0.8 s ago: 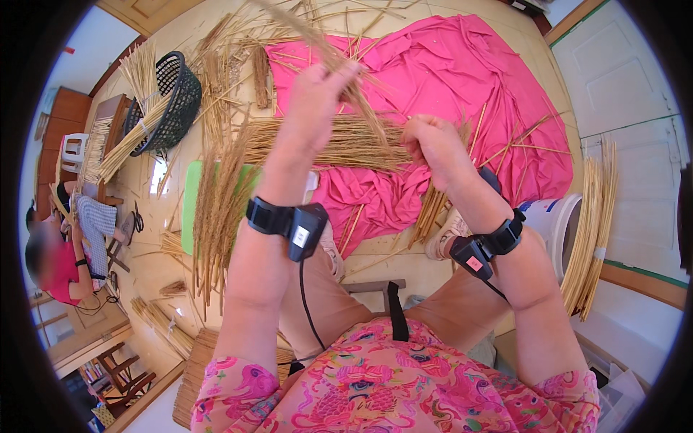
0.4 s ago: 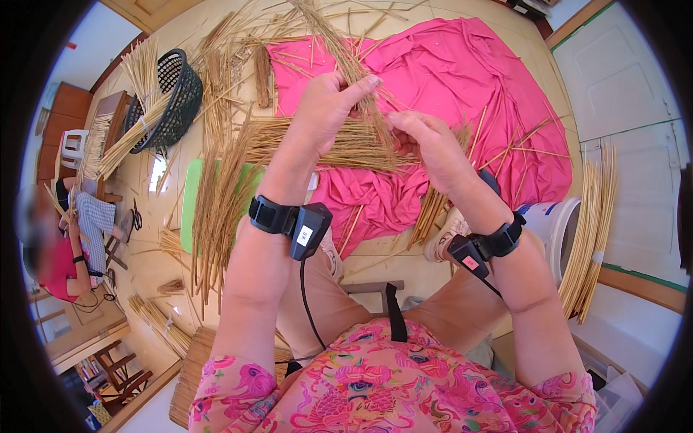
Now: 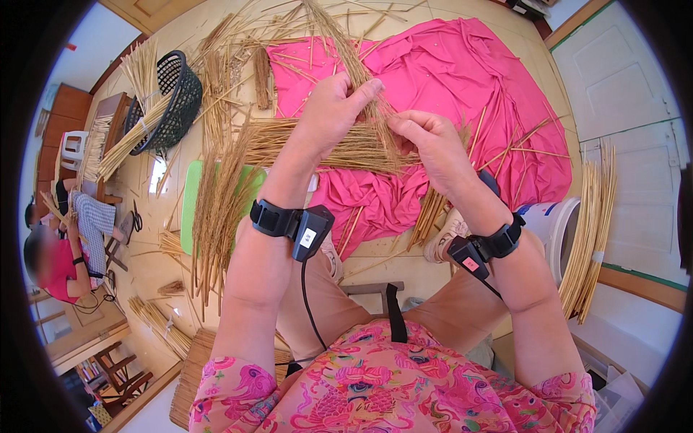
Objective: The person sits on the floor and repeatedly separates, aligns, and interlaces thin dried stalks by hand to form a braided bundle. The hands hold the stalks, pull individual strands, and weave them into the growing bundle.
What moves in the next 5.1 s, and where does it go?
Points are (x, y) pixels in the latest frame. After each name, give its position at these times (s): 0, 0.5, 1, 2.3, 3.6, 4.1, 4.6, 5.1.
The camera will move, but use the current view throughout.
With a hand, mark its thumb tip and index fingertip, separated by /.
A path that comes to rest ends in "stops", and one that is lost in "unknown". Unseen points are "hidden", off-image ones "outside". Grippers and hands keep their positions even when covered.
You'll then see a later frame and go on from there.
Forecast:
small bunch of dried feathery stalks: (356, 74) (365, 75) (364, 76) (363, 79) (376, 81) (395, 86) (424, 83) (427, 83)
left hand: (381, 81)/(381, 89) (387, 87)/(384, 94) (383, 87)/(382, 92) (393, 90)/(380, 99) (400, 98)/(395, 105) (408, 99)/(407, 102) (409, 118)/(408, 124) (403, 116)/(406, 110)
right hand: (394, 120)/(387, 127) (399, 121)/(394, 125) (401, 132)/(398, 140) (396, 128)/(397, 124) (411, 105)/(410, 110) (397, 125)/(402, 120) (422, 99)/(426, 97) (423, 99)/(427, 97)

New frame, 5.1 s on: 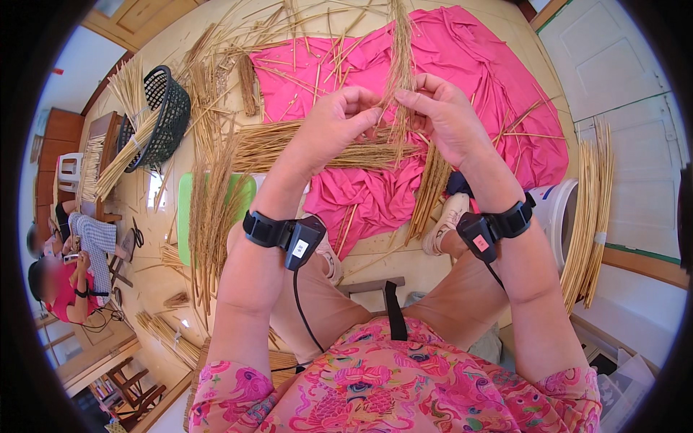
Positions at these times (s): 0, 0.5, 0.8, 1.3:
left hand: (380, 111)/(384, 104) (381, 118)/(378, 114) (376, 117)/(376, 115) (380, 111)/(375, 120)

